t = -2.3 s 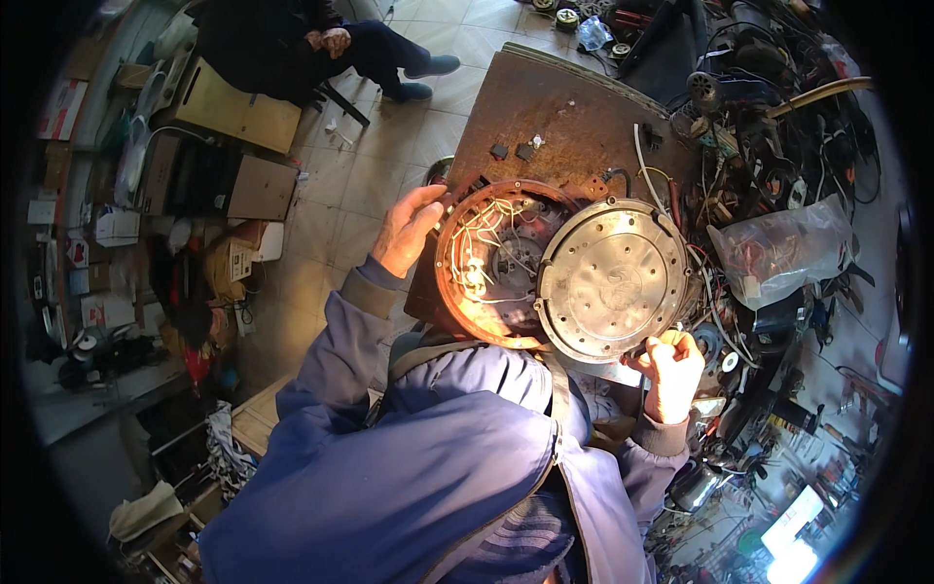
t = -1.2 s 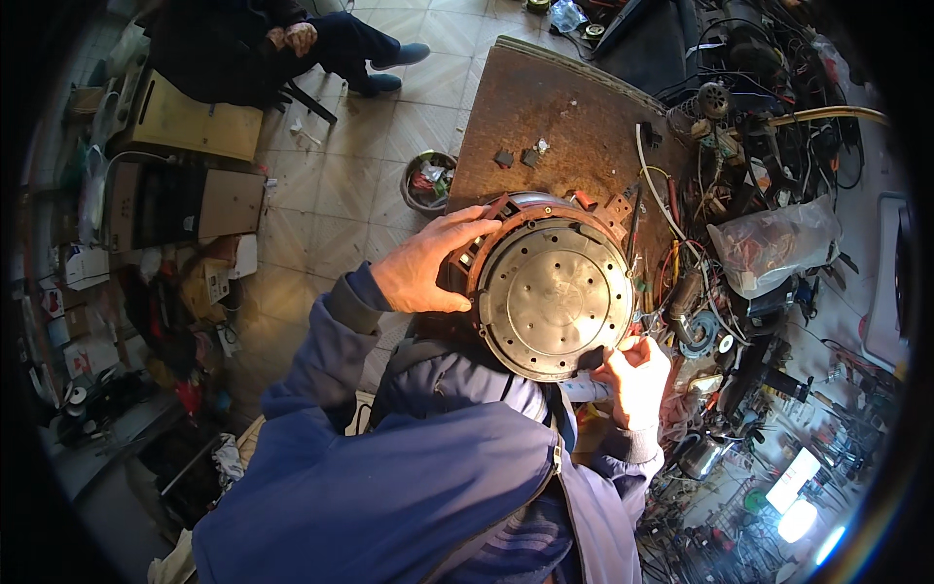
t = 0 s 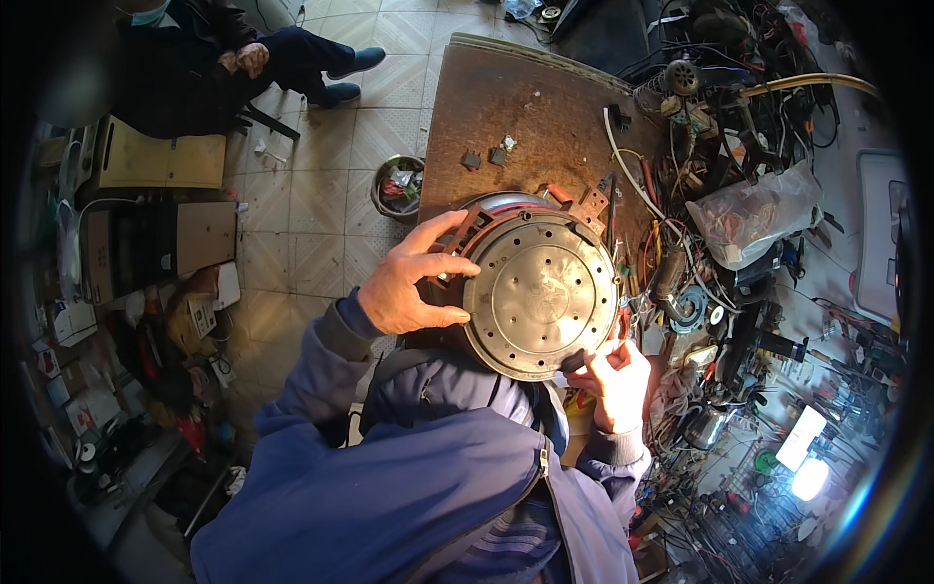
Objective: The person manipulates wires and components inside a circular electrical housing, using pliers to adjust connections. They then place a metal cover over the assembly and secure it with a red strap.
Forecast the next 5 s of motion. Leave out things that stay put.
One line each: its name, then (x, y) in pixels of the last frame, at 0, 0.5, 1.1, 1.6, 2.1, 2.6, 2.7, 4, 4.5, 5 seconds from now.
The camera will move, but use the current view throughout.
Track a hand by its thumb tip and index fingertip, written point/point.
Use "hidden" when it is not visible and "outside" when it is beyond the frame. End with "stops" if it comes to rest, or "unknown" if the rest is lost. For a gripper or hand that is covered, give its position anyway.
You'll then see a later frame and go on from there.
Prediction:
round perforated metal cover: (539, 296) (531, 294) (524, 294) (523, 293) (502, 278) (535, 300) (540, 304) (544, 322) (539, 316) (537, 317)
small screw: hidden hidden hidden hidden hidden hidden hidden (596, 140) (616, 299) (608, 287)
left hand: (461, 322)/(477, 271) (453, 317)/(469, 277) (447, 315)/(456, 275) (448, 310)/(450, 270) (445, 298)/(437, 261) (483, 321)/(468, 289) (488, 326)/(474, 293) (486, 357)/(473, 331) (486, 349)/(471, 323) (482, 343)/(470, 320)
right hand: (588, 350)/(596, 353) (578, 349)/(589, 360) (567, 345)/(587, 359) (562, 342)/(582, 356) (616, 226)/(617, 223) (606, 200)/(609, 201) (609, 198)/(611, 199) (601, 145)/(601, 142) (621, 305)/(622, 298) (616, 295)/(618, 290)

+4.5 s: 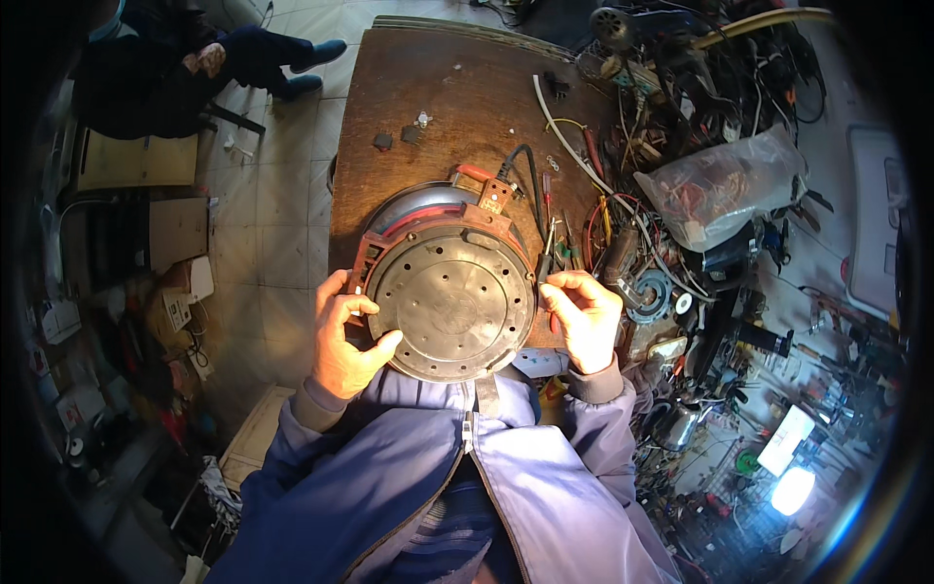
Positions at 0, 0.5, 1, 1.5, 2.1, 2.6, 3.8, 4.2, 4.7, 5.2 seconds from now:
small screw: (543, 283) (528, 270) (530, 278) (533, 288) hidden hidden hidden hidden hidden hidden
small screw: hidden hidden hidden hidden hidden (508, 240) (400, 340) (392, 331) (389, 339) (388, 353)
left hand: (393, 336)/(371, 308) (391, 330)/(372, 305) (397, 340)/(372, 313) (392, 347)/(367, 319) (402, 350)/(375, 321) (409, 340)/(383, 309) (376, 321)/(384, 299) stops
right hand: (544, 290)/(546, 283) (535, 278)/(537, 272) (533, 282)/(534, 279) (553, 230)/(551, 231) (549, 138)/(550, 132) (516, 239)/(514, 237) (403, 359)/(392, 346) (394, 369)/(392, 351) (399, 379)/(386, 354) (541, 145)/(543, 135)

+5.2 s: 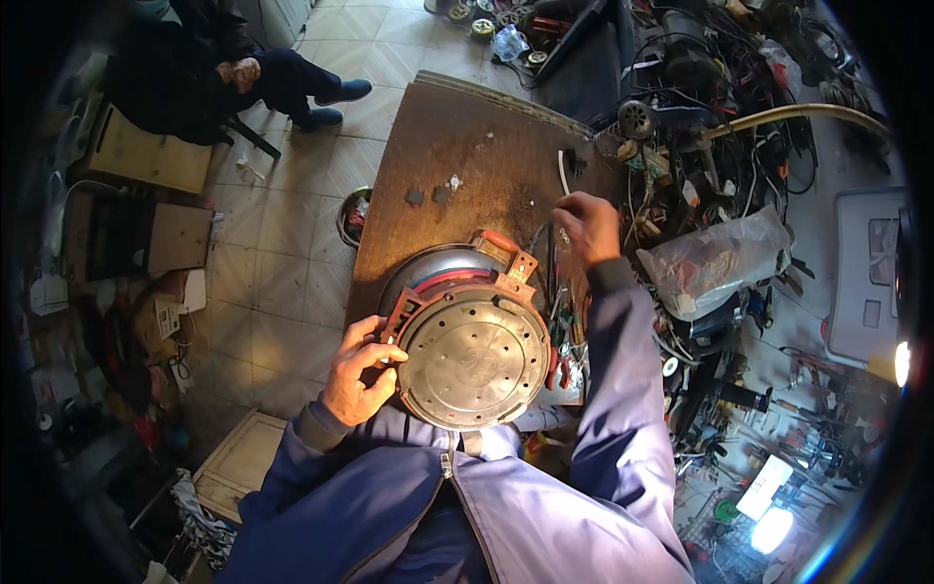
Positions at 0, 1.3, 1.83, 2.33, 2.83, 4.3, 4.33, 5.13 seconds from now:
red-handled screwdriver: (553, 358) hidden hidden hidden hidden (559, 357) (558, 355) (585, 359)
small screw: hidden (473, 304) (465, 292) (468, 293) (461, 291) (467, 278) stops
left hand: (389, 372)/(400, 356) (407, 385)/(405, 352) (420, 390)/(410, 353) (419, 392)/(408, 352) (416, 391)/(408, 352) (392, 376)/(381, 340) (390, 373)/(382, 340) (393, 354)/(392, 333)
right hand: (556, 218)/(558, 209) (474, 316)/(479, 310) (462, 295)/(464, 285) (466, 298)/(469, 285) (466, 292)/(463, 285) (548, 362)/(553, 358) (547, 357)/(552, 353) (580, 355)/(590, 349)

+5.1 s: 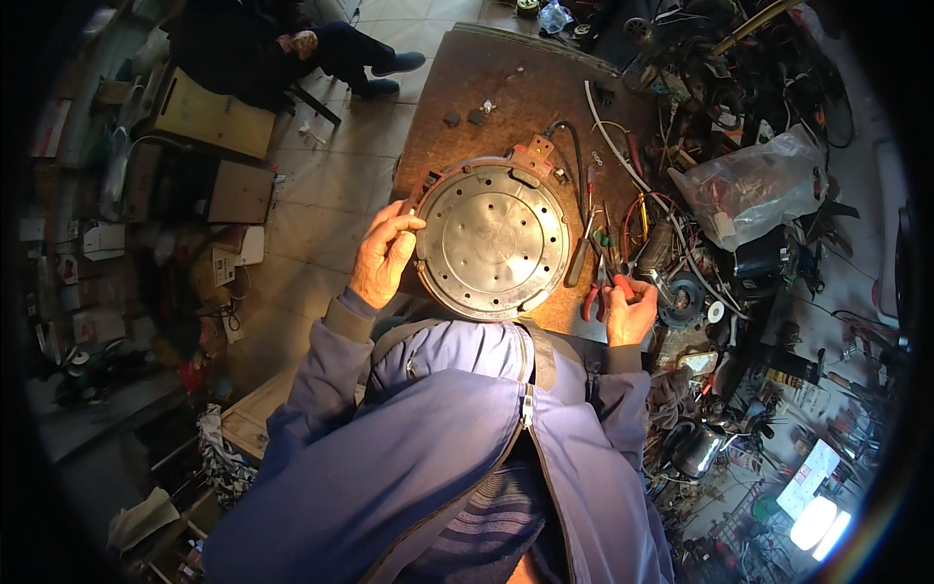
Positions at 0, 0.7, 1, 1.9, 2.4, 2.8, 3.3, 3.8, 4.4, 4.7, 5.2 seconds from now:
red-handled screwdriver: (620, 285) (558, 197) (520, 175) (516, 176) (478, 173) (456, 152) (449, 150) (463, 149) (458, 150) (461, 144) (475, 149)
left hand: (414, 236)/(417, 224) (439, 265)/(427, 229) (443, 269)/(430, 231) (471, 177)/(475, 166) (471, 175)/(477, 169) (469, 177)/(478, 166) (469, 179)/(480, 165) (470, 180)/(478, 168) (467, 179)/(479, 164) (459, 208)/(449, 177) (467, 207)/(458, 177)
right hand: (617, 286)/(628, 282) (567, 213)/(591, 174) (528, 184)/(546, 148) (523, 186)/(536, 152) (510, 208)/(480, 167) (478, 167)/(466, 136) (448, 154)/(465, 141) (474, 154)/(469, 133) (486, 157)/(468, 135) (478, 151)/(477, 135) (494, 152)/(487, 140)

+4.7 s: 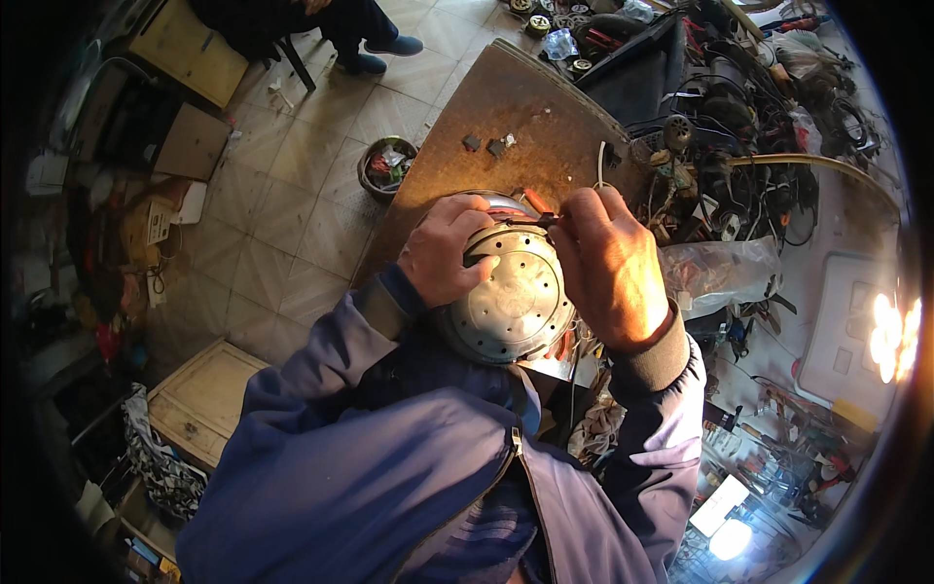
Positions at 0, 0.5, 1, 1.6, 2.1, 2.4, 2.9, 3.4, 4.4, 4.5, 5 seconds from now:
red-handled screwdriver: (549, 220) (557, 228) (557, 234) (541, 223) (549, 231) (550, 229) (554, 225) (554, 225) (539, 227) (555, 223) (645, 255)
right hand: (562, 233)/(570, 220) (574, 237)/(576, 226) (582, 246)/(568, 231) (551, 245)/(561, 224) (546, 232)/(556, 206) (543, 231)/(558, 217) (545, 241)/(563, 215) (549, 241)/(568, 220) (539, 235)/(559, 225) (552, 243)/(565, 224) (640, 263)/(657, 250)

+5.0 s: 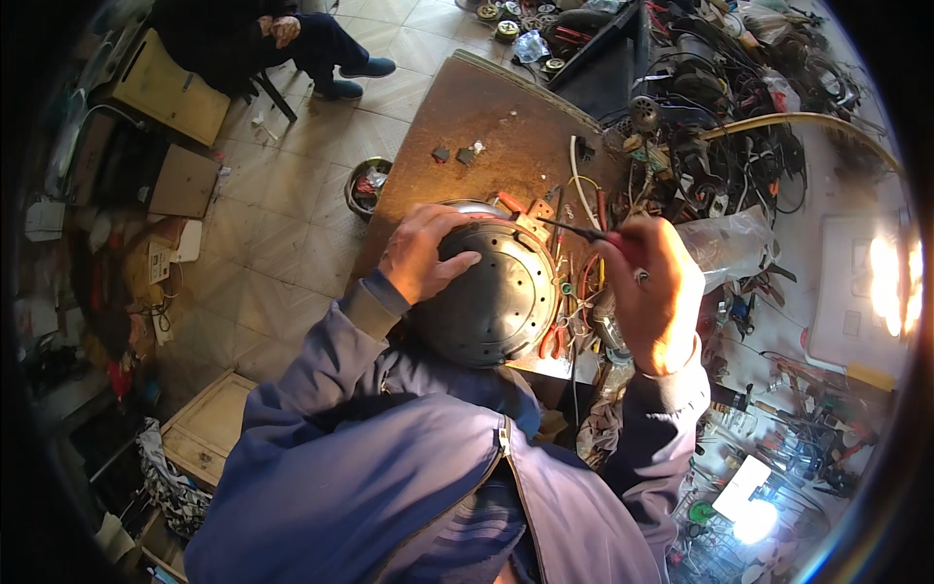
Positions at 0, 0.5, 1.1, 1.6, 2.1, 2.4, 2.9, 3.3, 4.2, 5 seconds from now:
red-handled screwdriver: (609, 239) (616, 313) (599, 309) (583, 294) (589, 298) (590, 300) (604, 302) (593, 297) (597, 299) (466, 345)
left hand: (469, 253)/(463, 218) (459, 254)/(458, 216) (462, 255)/(458, 217) (466, 257)/(460, 221) (467, 258)/(462, 218) (468, 257)/(463, 218) (469, 257)/(463, 217) (468, 257)/(463, 218) (469, 257)/(463, 218) (445, 290)/(445, 232)
right hand: (605, 248)/(621, 233) (618, 321)/(634, 310) (606, 327)/(608, 317) (588, 308)/(613, 311) (594, 313)/(612, 301) (588, 309)/(611, 304) (594, 309)/(614, 303) (599, 313)/(617, 300) (598, 306)/(616, 303) (476, 368)/(474, 347)

